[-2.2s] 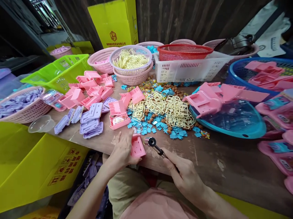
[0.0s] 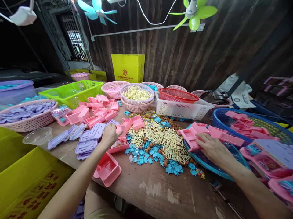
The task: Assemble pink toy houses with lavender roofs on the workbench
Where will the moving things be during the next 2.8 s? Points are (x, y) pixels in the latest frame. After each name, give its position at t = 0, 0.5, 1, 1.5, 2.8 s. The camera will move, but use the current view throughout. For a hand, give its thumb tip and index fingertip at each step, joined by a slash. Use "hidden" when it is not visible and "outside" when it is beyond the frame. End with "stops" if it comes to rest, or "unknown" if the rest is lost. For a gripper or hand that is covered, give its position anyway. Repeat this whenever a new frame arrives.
shallow pink toy house half: (119, 130) (146, 141) (151, 188) (151, 187) (140, 190)
pink toy house half with rounded tab: (192, 136) (181, 161) (168, 199) hidden hidden
left hand: (120, 131)/(117, 130) (136, 150)/(141, 153) (146, 183)/(151, 171) (139, 171)/(144, 171) (142, 207)/(146, 164)
right hand: (202, 146)/(194, 143) (184, 178)/(185, 178) outside/(170, 218) unknown

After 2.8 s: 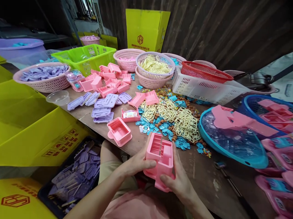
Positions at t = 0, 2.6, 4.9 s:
shallow pink toy house half: (153, 153) (170, 148) (169, 133)
pink toy house half with rounded tab: hidden (190, 155) (176, 150)
left hand: (156, 165)/(159, 135) (183, 157)/(170, 126) (175, 158)/(162, 136)

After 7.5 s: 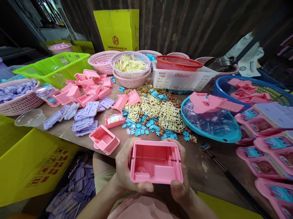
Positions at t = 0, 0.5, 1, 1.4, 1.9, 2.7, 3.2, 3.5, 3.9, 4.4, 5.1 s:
small hammer with black handle: (228, 174) (228, 174) (228, 174) (228, 174) (196, 162) (176, 149) (184, 148) (175, 151) (186, 156) (172, 164) (180, 166)
shallow pink toy house half: (156, 150) (158, 153) (158, 146) (148, 143) (143, 145) (144, 147) (145, 147) (145, 147) (145, 146) (147, 147) (150, 147)
pink toy house half with rounded tab: (157, 173) (163, 175) (158, 166) (146, 159) (142, 157) (143, 158) (144, 157) (143, 158) (143, 157) (144, 162) (149, 159)
left hand: (156, 194)/(145, 148) (172, 194)/(159, 150) (156, 172)/(147, 142) (145, 138)/(143, 143) (142, 139)/(134, 134) (142, 142)/(134, 130) (142, 142)/(134, 130) (142, 142)/(134, 130) (141, 142)/(134, 130) (146, 162)/(137, 139) (144, 156)/(156, 138)

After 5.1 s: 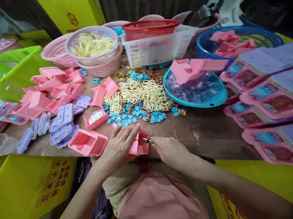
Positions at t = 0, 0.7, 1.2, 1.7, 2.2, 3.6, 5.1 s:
small hammer with black handle: (169, 148) (188, 148) (178, 137) (175, 137) (175, 137) (164, 148) (155, 143)
shallow pink toy house half: (137, 137) (140, 135) (135, 139) (135, 138) (134, 138) (128, 140) (127, 142)
pink toy house half with rounded tab: (138, 149) (142, 149) (139, 151) (136, 150) (134, 150) (127, 151) (125, 152)
left hand: (135, 147)/(140, 126) (136, 146)/(138, 125) (136, 153)/(125, 136) (139, 154)/(123, 134) (139, 154)/(125, 136) (121, 139)/(124, 136) (127, 154)/(119, 125)
right hand: (154, 145)/(151, 146) (169, 143)/(166, 146) (166, 133)/(164, 129) (143, 156)/(141, 126) (142, 142)/(142, 128) (154, 145)/(148, 143) (152, 143)/(140, 134)

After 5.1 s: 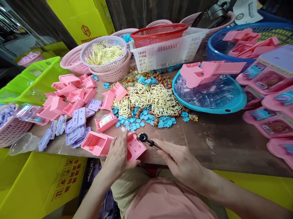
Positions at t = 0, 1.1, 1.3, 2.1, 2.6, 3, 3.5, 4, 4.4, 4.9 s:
small hammer with black handle: (165, 151) (225, 137) (230, 143) (239, 152) stops
assembled pink toy house body: (97, 144) (97, 144) (97, 144) (97, 144) (91, 141) (93, 142) stops
shallow pink toy house half: (135, 146) (134, 136) (137, 130) (141, 133) (125, 137) (114, 140) stops
pink toy house half with rounded tab: (133, 156) (138, 156) (134, 148) (141, 148) (126, 149) (116, 150) stops
shallow pink toy house half: (119, 91) (119, 91) (119, 91) (119, 91) (119, 91) (119, 91) (125, 80) (154, 135) (156, 140) (153, 143)
pink toy house half with rounded tab: (219, 69) (219, 69) (219, 69) (219, 69) (219, 69) (224, 62) (223, 61) (185, 134) (181, 138) (179, 139)
left hand: (135, 159)/(128, 129) (136, 160)/(128, 134) (124, 142)/(131, 134) (114, 157)/(113, 149) (100, 144)/(103, 138) (110, 110)/(111, 104) (118, 98)/(124, 99) (161, 156)/(165, 155) (162, 160)/(139, 128) (161, 158)/(147, 120)
right hand: (161, 150)/(149, 140) (228, 139)/(219, 132) (214, 136)/(209, 129) (146, 152)/(148, 127) unknown

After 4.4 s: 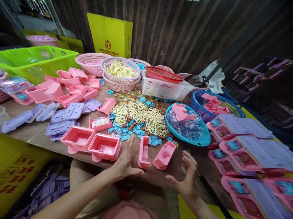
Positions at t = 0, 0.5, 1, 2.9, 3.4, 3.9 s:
shallow pink toy house half: (144, 152) (143, 153) (145, 160) hidden hidden (145, 157)
pink toy house half with rounded tab: (164, 155) (163, 156) (159, 162) (160, 159) (159, 158) (158, 158)
left hand: (143, 173)/(134, 137) (149, 166)/(141, 133) (149, 170)/(143, 137) unknown
right hand: (167, 174)/(184, 156) (155, 168)/(171, 140) (156, 176)/(160, 141) (156, 156)/(149, 144) (155, 156)/(148, 145) (152, 154)/(147, 143)

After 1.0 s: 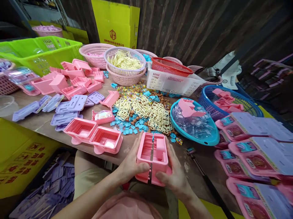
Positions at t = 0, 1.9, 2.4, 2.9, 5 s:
shallow pink toy house half: (145, 156) hidden hidden (146, 153) (151, 147)
pink toy house half with rounded tab: (160, 159) (161, 156) (161, 155) (159, 155) (165, 150)
right hand: (156, 174)/(163, 138) (158, 153)/(150, 140) (156, 153)/(149, 140) (154, 150)/(149, 139) (160, 146)/(154, 139)

